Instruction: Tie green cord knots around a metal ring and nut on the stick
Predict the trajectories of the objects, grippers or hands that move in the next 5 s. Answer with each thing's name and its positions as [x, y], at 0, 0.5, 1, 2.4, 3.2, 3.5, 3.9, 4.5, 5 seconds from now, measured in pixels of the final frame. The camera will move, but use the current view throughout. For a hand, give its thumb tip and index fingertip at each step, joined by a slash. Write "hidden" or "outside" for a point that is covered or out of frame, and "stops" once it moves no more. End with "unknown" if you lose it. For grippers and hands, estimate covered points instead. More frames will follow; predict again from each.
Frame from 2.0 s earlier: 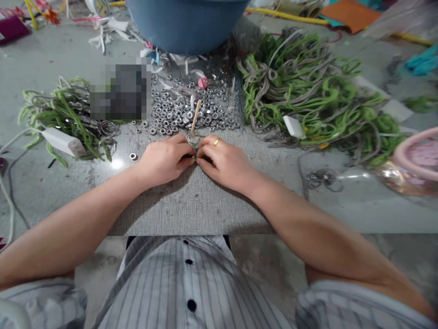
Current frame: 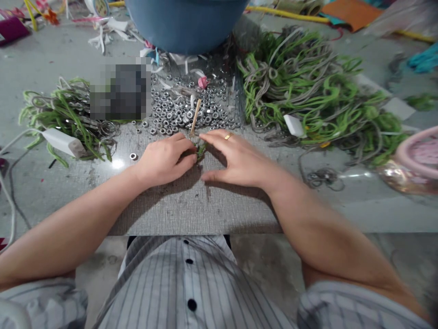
left hand: [192, 156]/[193, 154] [187, 137]/[188, 152] [188, 141]/[189, 154] [191, 154]/[199, 124] [186, 149]/[189, 152] [186, 152]/[189, 155] [187, 160]/[191, 160] [182, 161]/[191, 160] [188, 162]/[192, 161]
right hand: [199, 172]/[195, 139] [182, 178]/[170, 176] [184, 180]/[189, 184] [203, 150]/[191, 137] [194, 156]/[200, 158] [191, 162]/[194, 159] [193, 164]/[196, 161] [198, 160]/[198, 158] [195, 168]/[199, 171]

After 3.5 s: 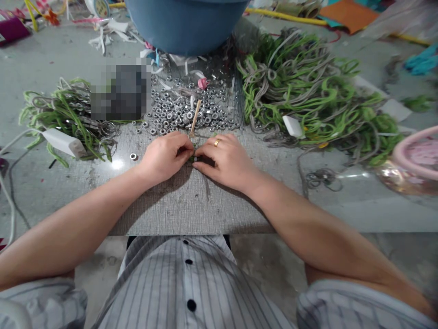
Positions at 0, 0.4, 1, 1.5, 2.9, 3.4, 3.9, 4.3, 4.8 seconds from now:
left hand: [186, 152]/[189, 155] [187, 160]/[191, 160] [182, 161]/[191, 160] [188, 163]/[192, 161] [187, 160]/[191, 160] [191, 163]/[191, 155] [195, 167]/[192, 140] [196, 168]/[186, 137] [194, 170]/[177, 136]
right hand: [191, 163]/[194, 160] [193, 165]/[196, 162] [198, 160]/[198, 159] [195, 168]/[199, 171] [196, 176]/[201, 180] [192, 189]/[195, 192] [201, 163]/[196, 144] [200, 163]/[200, 142] [202, 165]/[219, 138]

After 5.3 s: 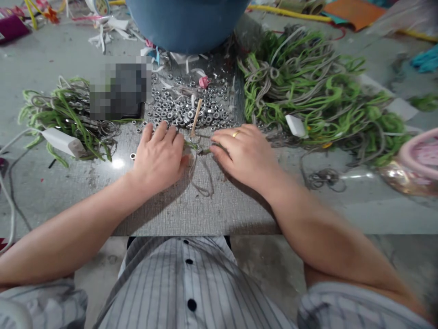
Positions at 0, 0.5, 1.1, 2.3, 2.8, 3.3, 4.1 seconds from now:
left hand: [188, 156]/[187, 140] [184, 152]/[184, 155] [179, 162]/[183, 158] [181, 163]/[177, 166] [185, 159]/[178, 160] [175, 159]/[185, 154] [186, 162]/[178, 156]
right hand: [208, 148]/[208, 145] [202, 151]/[198, 153] [201, 154]/[202, 157] [203, 163]/[206, 165] [199, 160]/[207, 166] [208, 157]/[195, 155] [199, 162]/[200, 156]

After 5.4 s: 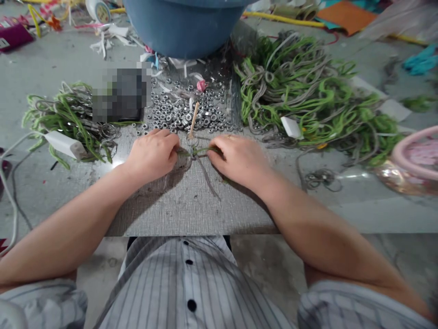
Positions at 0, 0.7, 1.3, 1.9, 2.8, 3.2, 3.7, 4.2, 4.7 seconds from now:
left hand: [169, 150]/[174, 151] [183, 156]/[188, 155] [183, 156]/[190, 156] [183, 151]/[189, 152] [178, 154]/[184, 156] [180, 157]/[184, 163] [182, 159]/[186, 164] [177, 150]/[185, 156] [181, 151]/[189, 154]
right hand: [210, 151]/[209, 151] [202, 156]/[195, 158] [202, 155]/[196, 156] [208, 136]/[198, 133] [209, 143]/[201, 139] [190, 167]/[185, 151] [188, 167]/[183, 146] [222, 158]/[219, 159] [218, 159]/[219, 164]

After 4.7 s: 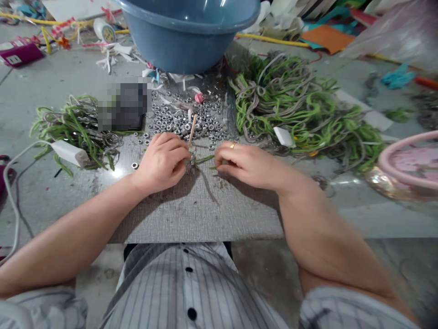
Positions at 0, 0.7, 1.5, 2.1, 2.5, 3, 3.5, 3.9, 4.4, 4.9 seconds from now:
green and gray knotted cord with metal ring and nut: [196, 162] [198, 162] [196, 165] [196, 166] [195, 166] [194, 165] [192, 166] [187, 165] [185, 164] [182, 165]
left hand: [182, 159]/[189, 161] [198, 167]/[192, 167] [191, 174]/[187, 175] [186, 171]/[186, 171] [187, 170]/[185, 171] [187, 169]/[186, 172] [180, 167]/[179, 171] [170, 162]/[170, 163] [169, 164]/[169, 163] [165, 164]/[166, 164]
right hand: [217, 167]/[218, 171] [201, 167]/[199, 171] [199, 172]/[198, 175] [202, 170]/[201, 173] [198, 170]/[197, 173] [196, 174]/[194, 170] [195, 173]/[193, 169] [196, 173]/[195, 169] [185, 190]/[180, 171] [182, 195]/[178, 177]

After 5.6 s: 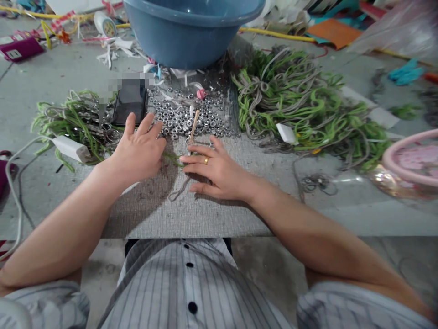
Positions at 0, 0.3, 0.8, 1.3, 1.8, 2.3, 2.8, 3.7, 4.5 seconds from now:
green and gray knotted cord with metal ring and nut: [180, 163] [181, 163] [184, 163] [192, 161] [195, 159] [201, 162] [200, 162] [195, 165] [195, 164]
left hand: [160, 155]/[165, 155] [154, 149]/[157, 154] [177, 147]/[181, 141] [193, 156]/[195, 145] [185, 160]/[204, 146] [195, 160]/[195, 164] [195, 161]/[194, 166] [186, 166]/[187, 172] [187, 168]/[185, 173]
right hand: [187, 189]/[182, 174] [187, 189]/[185, 181] [188, 192]/[190, 186] [191, 172]/[193, 170] [203, 161]/[204, 166] [203, 155]/[205, 167] [200, 159]/[205, 169] [194, 171]/[197, 167] [194, 171]/[196, 168]

